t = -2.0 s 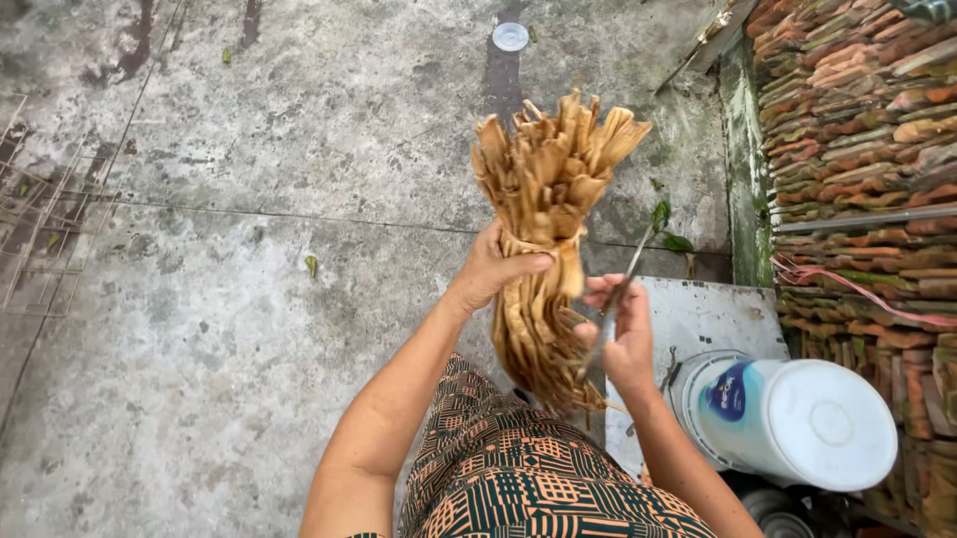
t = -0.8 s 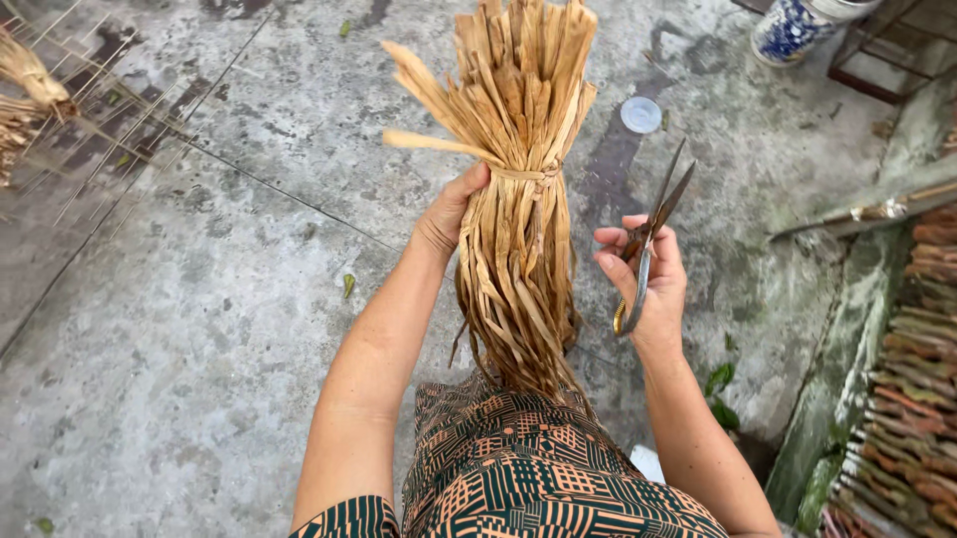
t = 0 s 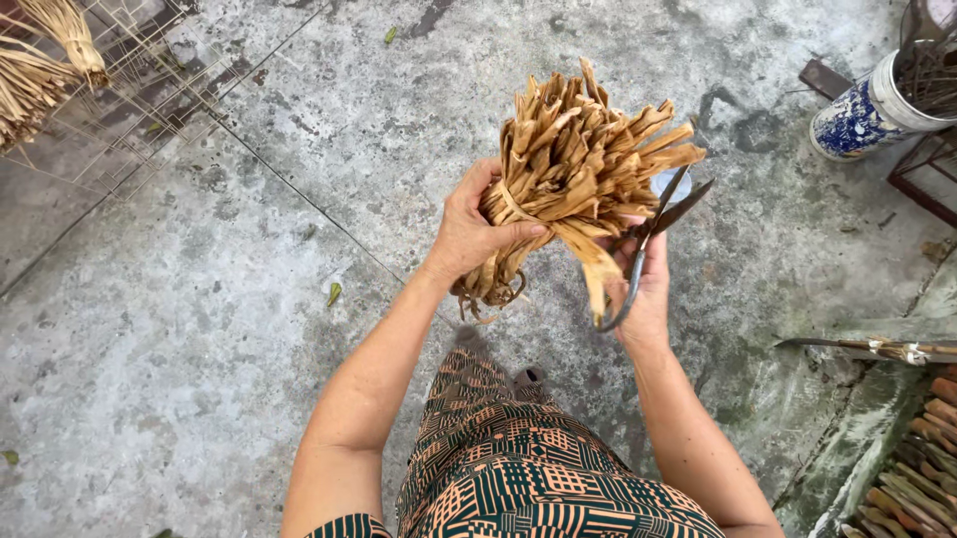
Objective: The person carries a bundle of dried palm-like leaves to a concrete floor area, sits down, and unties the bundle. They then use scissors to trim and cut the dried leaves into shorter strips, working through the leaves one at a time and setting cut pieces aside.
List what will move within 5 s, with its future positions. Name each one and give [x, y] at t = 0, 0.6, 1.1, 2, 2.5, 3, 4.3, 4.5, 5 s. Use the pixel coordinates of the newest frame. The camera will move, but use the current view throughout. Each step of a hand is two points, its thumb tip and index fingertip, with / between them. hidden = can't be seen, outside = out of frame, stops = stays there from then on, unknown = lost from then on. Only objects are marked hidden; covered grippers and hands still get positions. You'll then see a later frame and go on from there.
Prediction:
bundle of dried leaves: [541, 187] [563, 179] [542, 178] [493, 141] [490, 151] [528, 106] outside outside outside
large metal scissors: [649, 235] [627, 156] [589, 192] [536, 63] [523, 53] outside outside outside outside
knotted leaf tie: [508, 202] [527, 205] [541, 208] [485, 163] [489, 123] [519, 90] outside outside outside
left hand: [545, 229]/[523, 169] [548, 178]/[496, 114] [494, 98]/[495, 86] [474, 140]/[471, 111] [439, 93]/[488, 94] [538, 55]/[546, 39] outside outside outside
right hand: [599, 263]/[639, 208] [577, 186]/[585, 156] [570, 155]/[562, 131] [496, 106]/[521, 60] [489, 95]/[508, 51] [550, 10]/outside outside outside outside

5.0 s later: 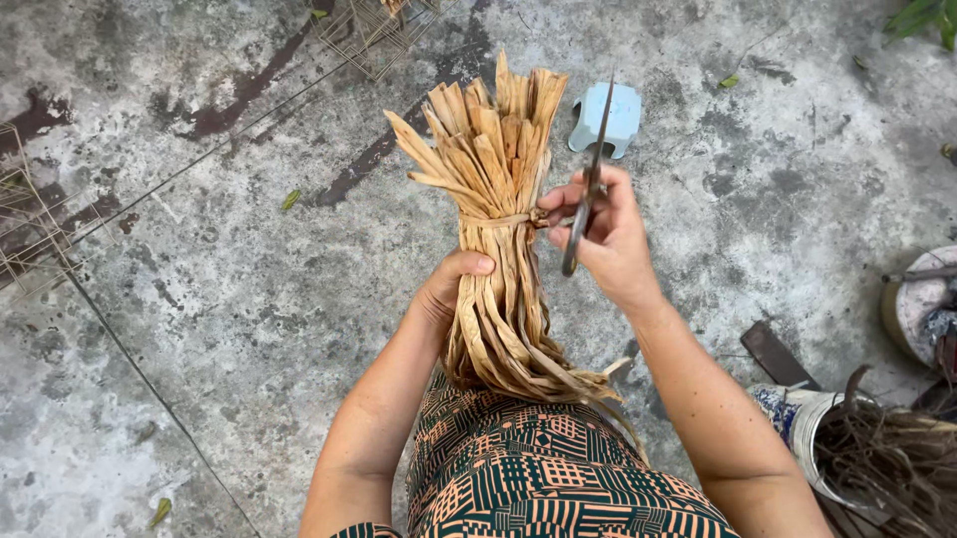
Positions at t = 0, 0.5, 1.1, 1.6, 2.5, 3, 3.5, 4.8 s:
bundle of dried leaves: [498, 254] [548, 157] [536, 85] [501, 154] [462, 240] [480, 214] [480, 214] [478, 228]
large metal scissors: [592, 176] [689, 9] outside [549, 36] [622, 76] [617, 23] outside [450, 72]
knotted leaf tie: [505, 220] [557, 123] [530, 72] [490, 146] [471, 232] [448, 171] [448, 171] [445, 184]
left hand: [487, 263]/[528, 237] [562, 107]/[595, 103] [590, 5]/outside [549, 62]/[518, 55] [472, 148]/[429, 171] [654, 166]/[633, 166] [724, 153]/[729, 154] [458, 196]/[440, 215]
right hand: [551, 232]/[579, 183] [637, 51]/[673, 15] [630, 15]/outside [556, 68]/[551, 48] [645, 77]/[632, 62] [637, 25]/[631, 26] outside/[658, 4] [468, 82]/[458, 86]

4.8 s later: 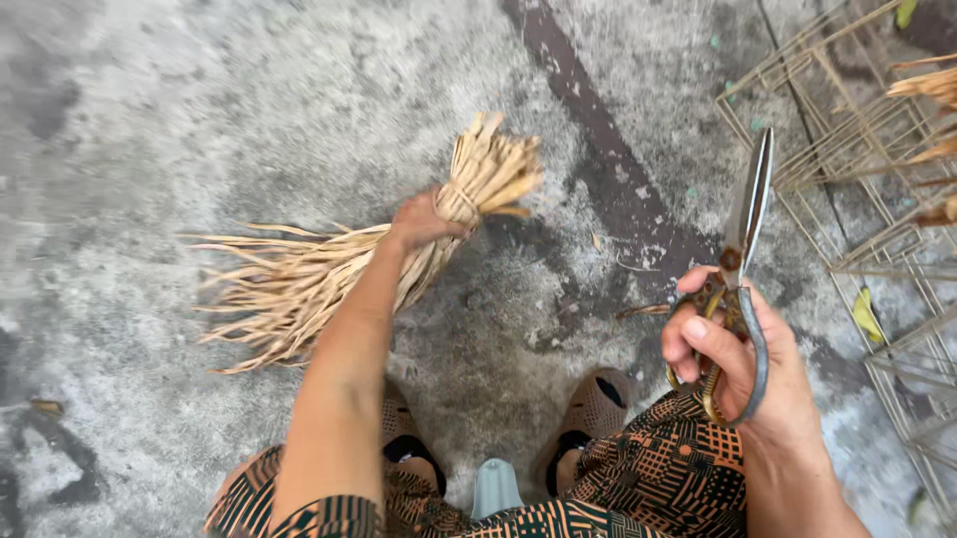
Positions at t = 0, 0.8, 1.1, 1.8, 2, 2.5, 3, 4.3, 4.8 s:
bundle of dried leaves: [381, 257] [508, 425] [504, 378] [499, 330] [482, 335] [475, 313] [495, 298] [434, 284] [514, 313]
large metal scissors: [734, 269] [699, 365] [727, 346] [598, 293] [627, 302] [550, 316] [593, 291] [569, 348] [758, 247]
knotted leaf tie: [462, 199] [526, 445] [530, 369] [515, 270] [488, 267] [482, 241] [500, 189] [444, 126] [542, 208]
left hand: [467, 236]/[446, 193] [476, 430]/[558, 313] [491, 370]/[548, 294] [494, 324]/[535, 253] [469, 333]/[528, 250] [497, 322]/[489, 233] [528, 362]/[525, 264] [498, 317]/[493, 268] [523, 361]/[516, 297]
right hand: [688, 317]/[685, 283] [594, 375]/[675, 326] [624, 351]/[687, 324] [538, 323]/[576, 280] [560, 325]/[611, 284] [482, 363]/[539, 300] [523, 332]/[557, 272] [509, 325]/[533, 316] [642, 248]/[691, 230]

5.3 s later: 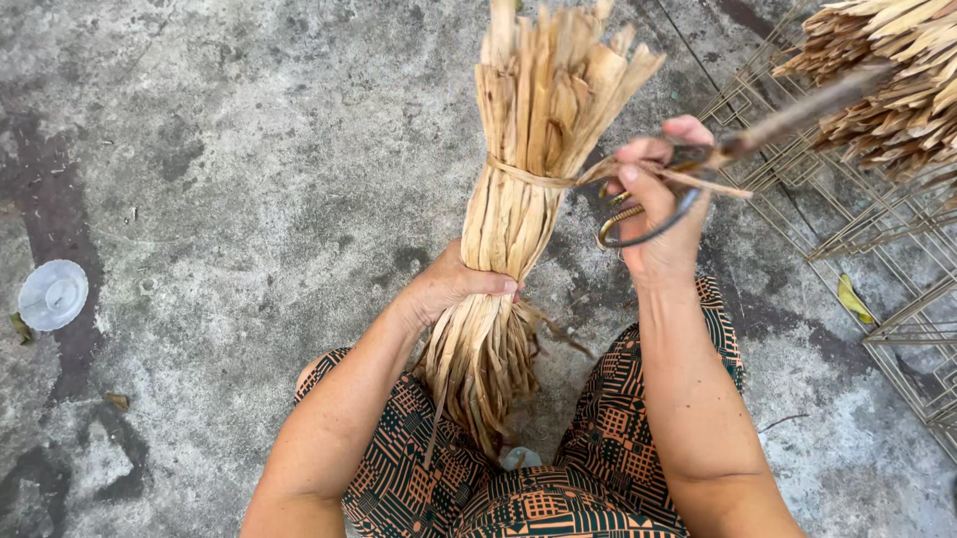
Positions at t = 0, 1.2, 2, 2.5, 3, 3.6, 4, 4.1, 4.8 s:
bundle of dried leaves: [505, 239] [490, 225] [299, 208] [394, 266] [382, 277] stops
large metal scissors: [715, 155] [665, 188] [821, 235] [829, 284] [838, 340] [724, 219] [692, 209] [691, 203] [573, 261]
knotted leaf tie: [550, 181] [559, 159] [722, 119] [563, 271] stops
single dried leaf strip: hidden hidden hidden hidden [453, 254] [544, 141] [583, 269] [584, 268] [518, 251]
left hand: [513, 288]/[518, 255] [505, 271]/[490, 228] [371, 192]/[366, 161] [458, 327]/[438, 281] [463, 270]/[464, 262] [531, 167]/[534, 175] [581, 298]/[568, 287] [579, 300]/[572, 283] [505, 242]/[511, 235]
right hand: [620, 171]/[662, 131] [606, 186]/[642, 162] [845, 188]/[833, 192] unknown

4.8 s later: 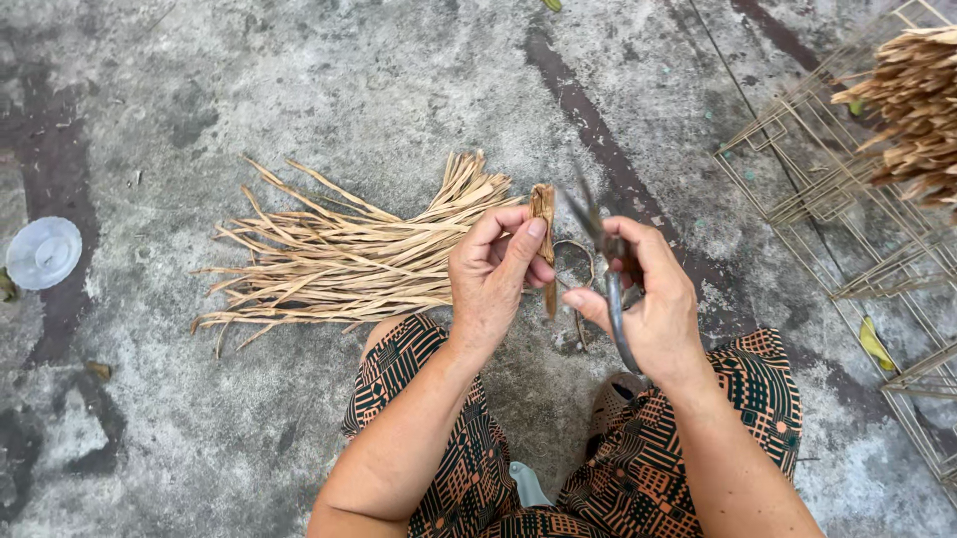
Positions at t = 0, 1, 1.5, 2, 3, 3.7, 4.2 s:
large metal scissors: [606, 254] [581, 270] [602, 249] [642, 240] [803, 266] [811, 257] [791, 249]
single dried leaf strip: [544, 239] [556, 256] [557, 257] [404, 238] [719, 294] [698, 294] [698, 294]
single dried leaf strip: hidden hidden hidden hidden hidden [481, 328] [550, 260]
left hand: [534, 225]/[541, 220] [549, 240]/[547, 245] [546, 235]/[549, 236] [238, 203]/[250, 186] [594, 197]/[587, 196] [490, 345]/[488, 345] [559, 264]/[555, 261]
right hand: [564, 296]/[606, 224] [545, 313]/[580, 261] [555, 291]/[571, 246] [615, 287]/[621, 249] [767, 273]/[789, 247] [765, 281]/[797, 243] [740, 271]/[776, 239]

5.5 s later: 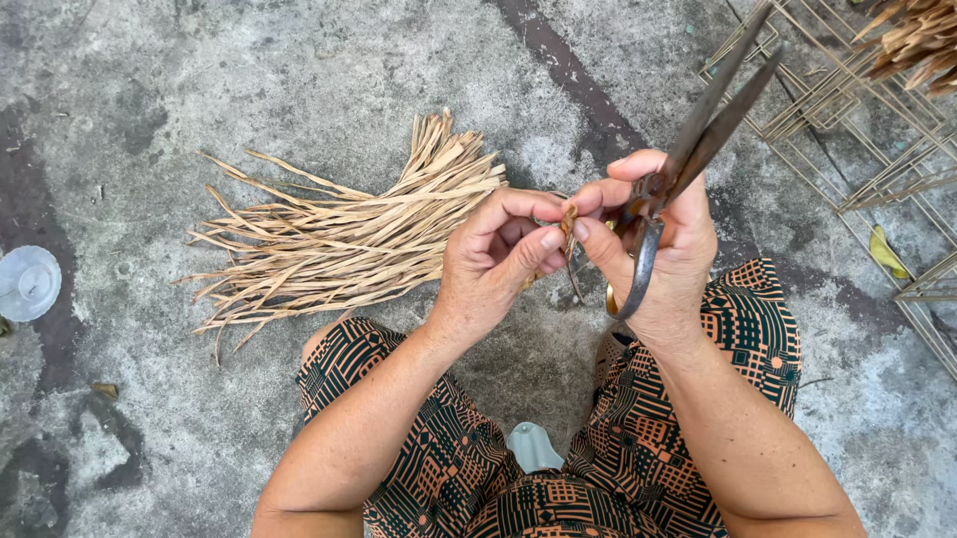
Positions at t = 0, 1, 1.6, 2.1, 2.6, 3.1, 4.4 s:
large metal scissors: [661, 191] [676, 192] [638, 206] [685, 186] [690, 151] [647, 148] [624, 125]
single dried leaf strip: [562, 242] [555, 259] [563, 223] [530, 301] [555, 287] [526, 327] [511, 327]
left hand: [549, 237]/[552, 217] [559, 240]/[559, 217] [557, 219]/[551, 201] [564, 212]/[550, 204] [581, 219]/[579, 202] [559, 221]/[555, 213] [549, 211]/[545, 198]
right hand: [574, 221]/[619, 167] [579, 214]/[632, 171] [578, 210]/[620, 168] [587, 199]/[633, 164] [597, 190]/[641, 147] [573, 191]/[613, 149] [563, 170]/[589, 133]

